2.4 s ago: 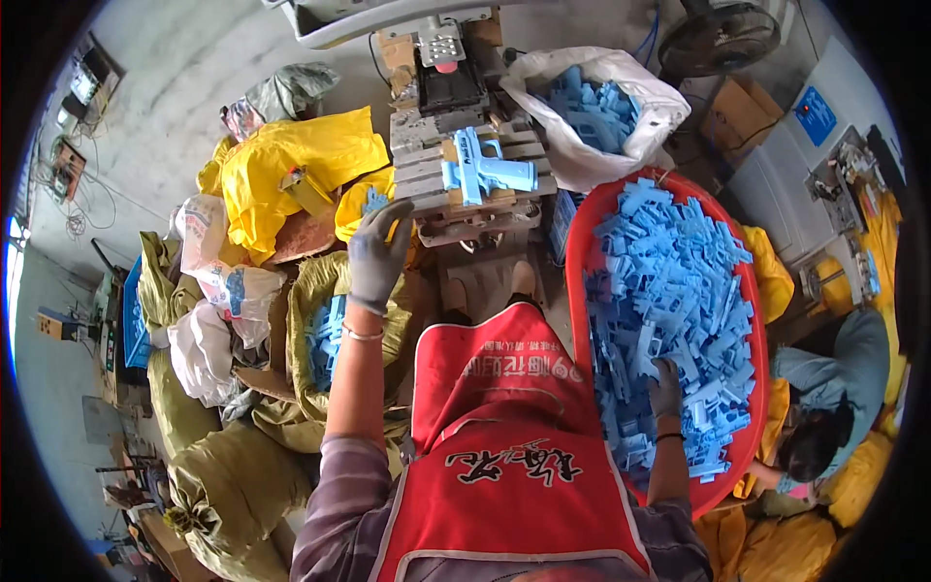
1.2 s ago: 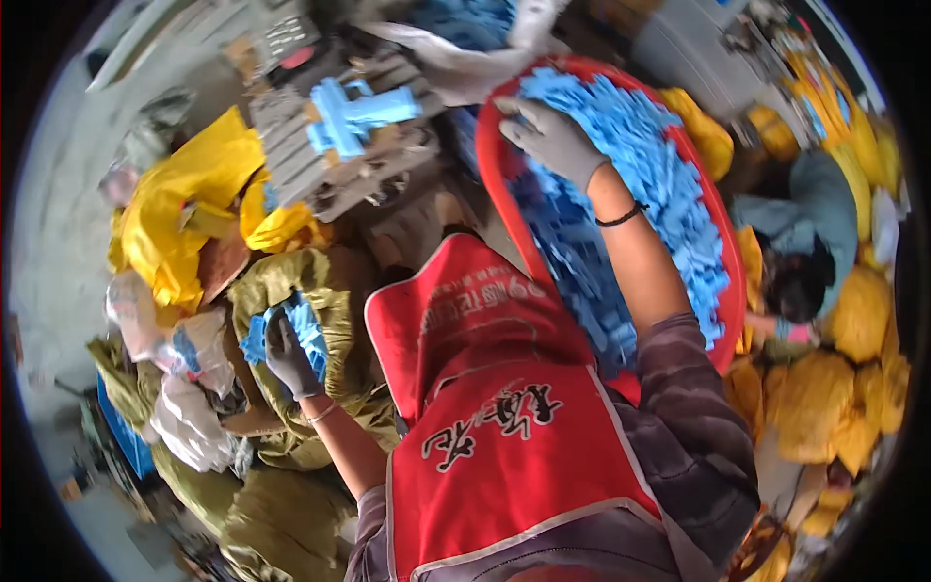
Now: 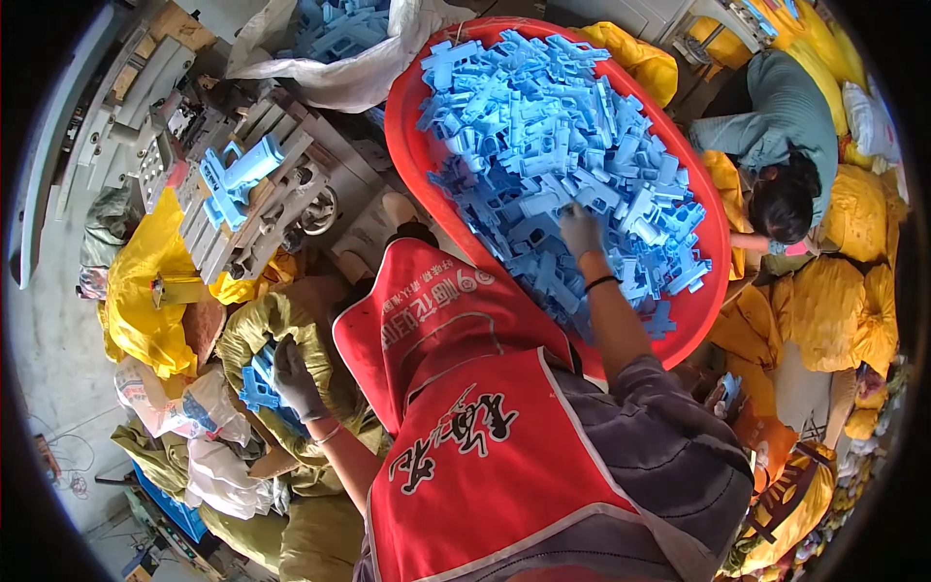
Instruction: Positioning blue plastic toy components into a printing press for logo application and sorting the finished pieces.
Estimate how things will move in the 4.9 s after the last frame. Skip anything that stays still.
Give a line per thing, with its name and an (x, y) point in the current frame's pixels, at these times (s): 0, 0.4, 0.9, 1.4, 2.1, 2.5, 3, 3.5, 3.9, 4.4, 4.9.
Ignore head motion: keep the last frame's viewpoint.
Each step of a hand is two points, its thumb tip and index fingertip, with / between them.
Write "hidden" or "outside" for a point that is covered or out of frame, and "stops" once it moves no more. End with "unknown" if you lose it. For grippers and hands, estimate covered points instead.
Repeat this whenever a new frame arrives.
blue plastic toy gun shell: (236, 179) (236, 179) (236, 179) (231, 173) (221, 364) hidden hidden hidden hidden hidden hidden
blue plastic toy gun shell: (553, 201) (555, 169) (544, 175) (456, 116) (237, 181) stops
blue plastic toy gun shell: hidden hidden hidden hidden hidden hidden hidden hidden hidden (522, 188) (489, 186)
left hand: (289, 345)/(288, 336) (288, 344)/(286, 335) (269, 323)/(262, 312) (223, 216)/(204, 197) (238, 393)/(230, 389) (265, 393)/(263, 387) (273, 354)/(272, 344) (284, 353)/(284, 344) (276, 355)/(273, 345) (213, 259)/(201, 246) (234, 221)/(210, 201)
right hand: (562, 215)/(568, 210) (545, 180)/(574, 176) (543, 205)/(559, 164) (475, 147)/(469, 102) (342, 146)/(319, 114) (562, 219)/(564, 209) (506, 212)/(497, 192) (518, 197)/(510, 190) (536, 230)/(529, 212) (552, 204)/(538, 193) (516, 212)/(503, 197)

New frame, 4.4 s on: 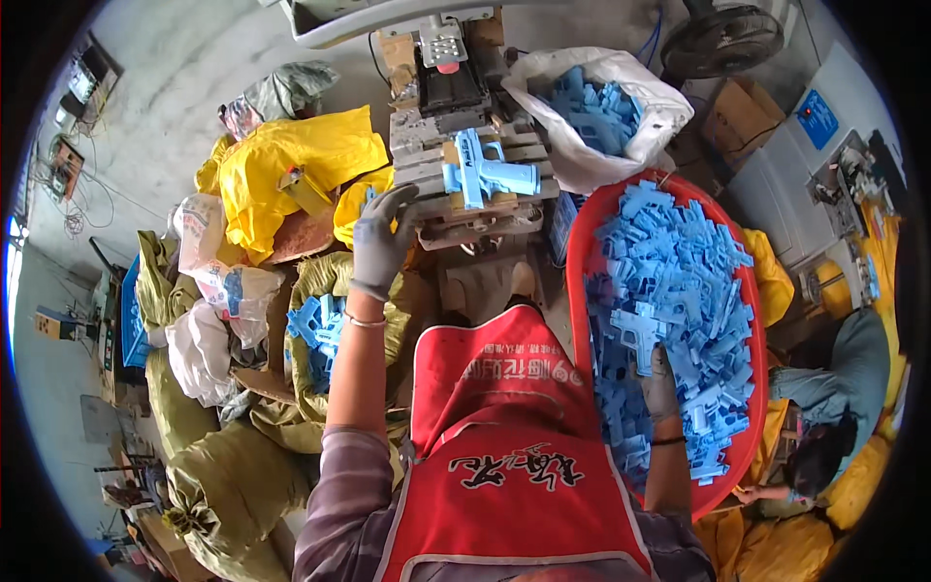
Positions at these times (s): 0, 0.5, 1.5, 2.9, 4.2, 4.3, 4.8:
blue plastic toy gun shell: (483, 172) (485, 173) (350, 225) hidden hidden hidden hidden
blue plastic toy gun shell: (642, 330) (625, 314) (506, 175) (483, 167) stops
left hand: (414, 206)/(412, 188) (449, 194)/(439, 164) (340, 258)/(327, 242) (456, 346)/(456, 338) (468, 344)/(469, 341) stops
right hand: (656, 355)/(648, 341) (634, 345)/(629, 328) (550, 208)/(545, 174) (720, 418)/(726, 412) (713, 442)/(730, 442) (708, 452)/(728, 448) (662, 454)/(671, 443)

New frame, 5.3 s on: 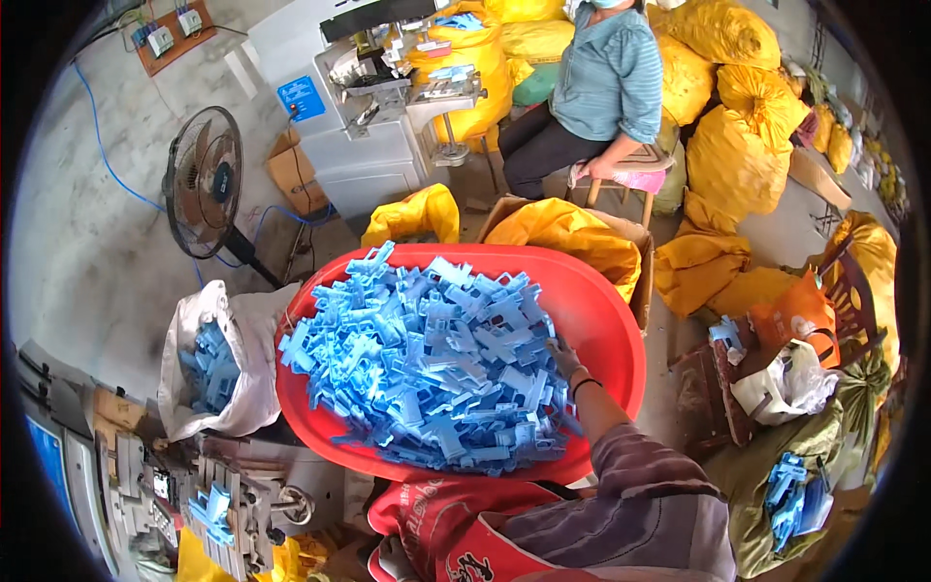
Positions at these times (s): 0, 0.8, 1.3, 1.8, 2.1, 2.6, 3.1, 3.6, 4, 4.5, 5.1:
left hand: (389, 536)/(385, 533) (382, 525)/(379, 524) (383, 516)/(379, 516) (381, 516)/(379, 518) (381, 518)/(378, 520) (381, 524)/(379, 525) (388, 536)/(386, 538) (393, 534)/(391, 536) (391, 529)/(391, 531) (397, 528)/(397, 528) (321, 543)/(321, 531)
right hand: (544, 343)/(551, 333) (504, 412)/(499, 385) (503, 410)/(504, 380) (500, 411)/(501, 383) (498, 411)/(499, 382) (497, 411)/(500, 383) (502, 394)/(501, 367) (476, 372)/(459, 368) (443, 432)/(422, 414) (452, 426)/(441, 420) (454, 424)/(444, 418)

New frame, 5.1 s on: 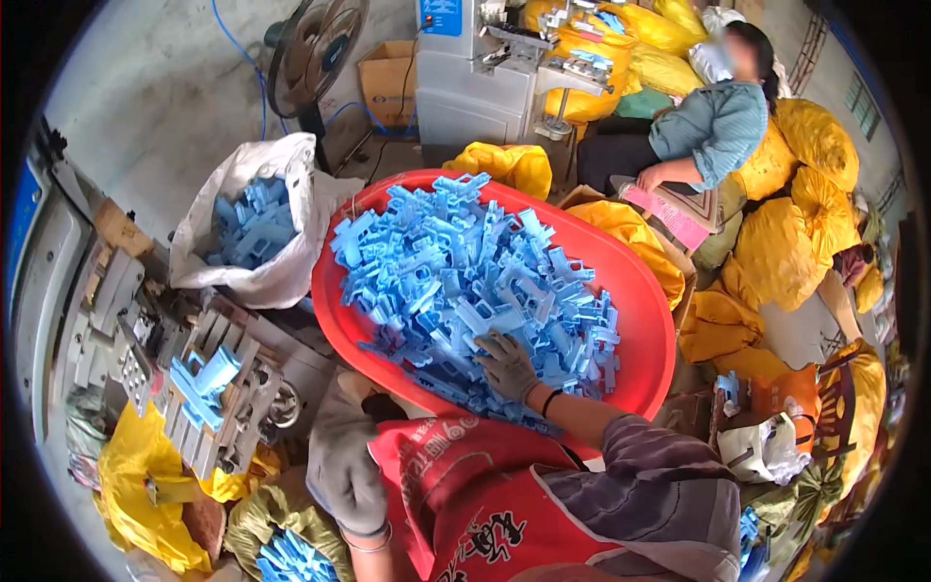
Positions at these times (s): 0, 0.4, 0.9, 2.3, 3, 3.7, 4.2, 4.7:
blue plastic toy gun shell: (202, 386) (202, 386) (202, 386) (202, 386) (202, 386) (203, 387) (175, 474) (244, 579)
blue plastic toy gun shell: hidden hidden hidden hidden hidden (371, 301) (202, 378) (206, 379)
left hand: (369, 454)/(371, 439) (577, 533)/(565, 522) (600, 540)/(591, 534) (186, 460)/(174, 441) outside (212, 423)/(190, 402) (203, 499)/(189, 497) outside
right hand: (488, 370)/(480, 360) (488, 367)/(484, 360) (485, 369)/(480, 360) (509, 304)/(505, 279) (487, 292)/(478, 304) (405, 323)/(392, 301) (243, 365)/(211, 352) (235, 348)/(208, 353)

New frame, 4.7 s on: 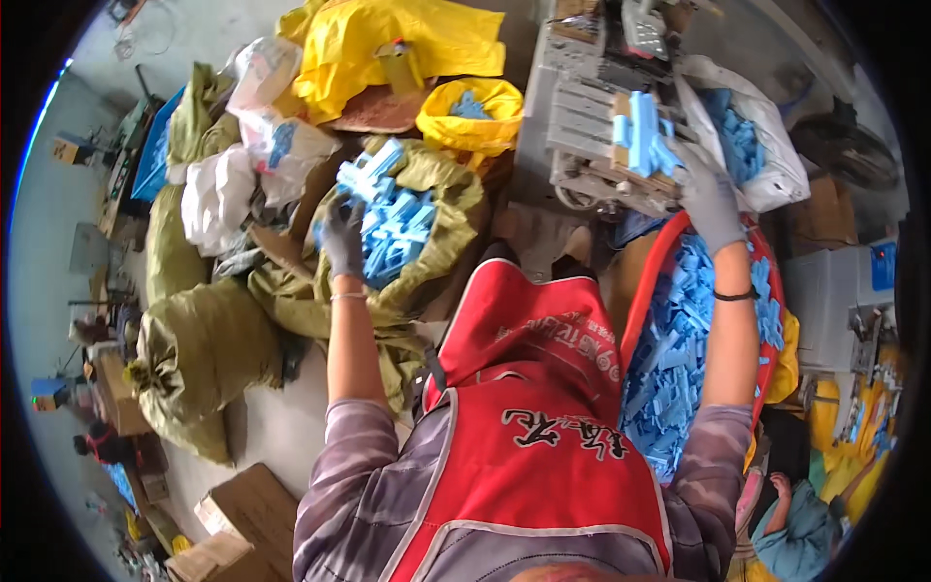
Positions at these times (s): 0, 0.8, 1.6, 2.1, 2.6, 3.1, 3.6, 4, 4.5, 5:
blue plastic toy gun shell: (644, 137) (650, 143) (650, 143) (650, 143) (650, 143) (650, 143) (651, 142) (605, 126) (388, 225) hidden
blue plastic toy gun shell: hidden hidden hidden hidden hidden hidden (728, 330) (698, 201) (632, 139) (619, 129)
left hand: (362, 203)/(348, 197) (327, 254)/(320, 246) (340, 273)/(334, 259) (416, 251)/(417, 243) (415, 251)/(417, 242) (473, 200)/(476, 188) (611, 144)/(620, 113) (558, 143)/(557, 116) (356, 242)/(343, 235) (400, 226)/(397, 218)
right hand: (681, 170)/(669, 139) (557, 312)/(554, 297) (609, 346)/(612, 336) (655, 366)/(660, 347) (715, 356)/(726, 354) (726, 387)/(720, 370) (743, 360)/(754, 342) (733, 248)/(738, 227) (676, 174)/(679, 151) (660, 353)/(669, 354)

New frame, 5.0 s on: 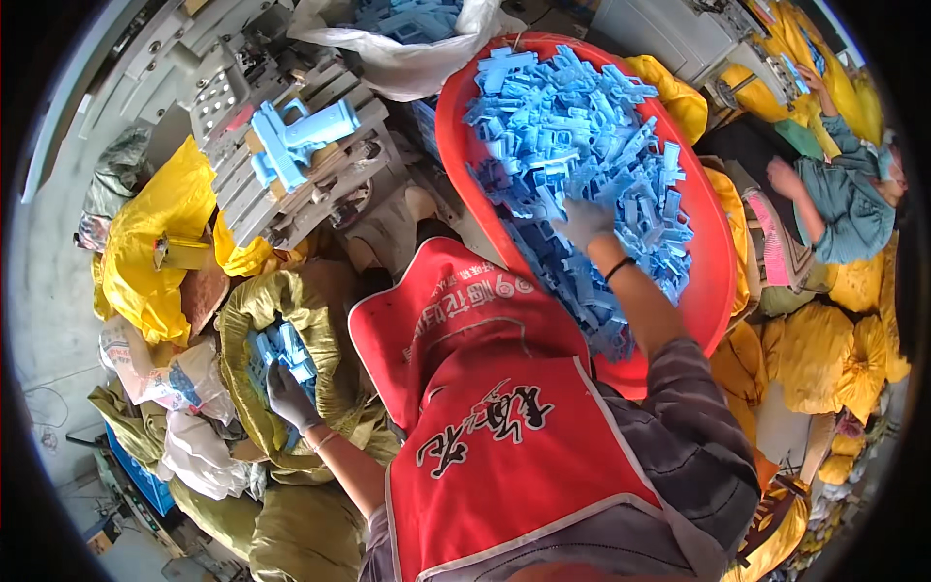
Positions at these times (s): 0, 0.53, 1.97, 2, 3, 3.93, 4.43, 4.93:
blue plastic toy gun shell: (297, 140) (297, 140) (229, 263) (233, 283) hidden hidden hidden hidden
blue plastic toy gun shell: hidden hidden (286, 135) (287, 139) (297, 140) (297, 140) (247, 168) (245, 370)
blue plastic toy gun shell: hidden hidden hidden hidden hidden (590, 177) (455, 98) (328, 113)
left hand: (280, 367)/(276, 361) (292, 352)/(289, 344) (232, 301)/(216, 294) (235, 321)/(220, 314) (280, 349)/(276, 342) (245, 237)/(237, 220) (243, 218)/(222, 204) (260, 396)/(252, 394)
right hand: (553, 219)/(564, 209) (610, 193)/(615, 175) (349, 132)/(313, 111) (347, 132)/(309, 117) (630, 255)/(650, 249) (599, 217)/(597, 193) (483, 136)/(471, 94) (366, 130)/(323, 112)

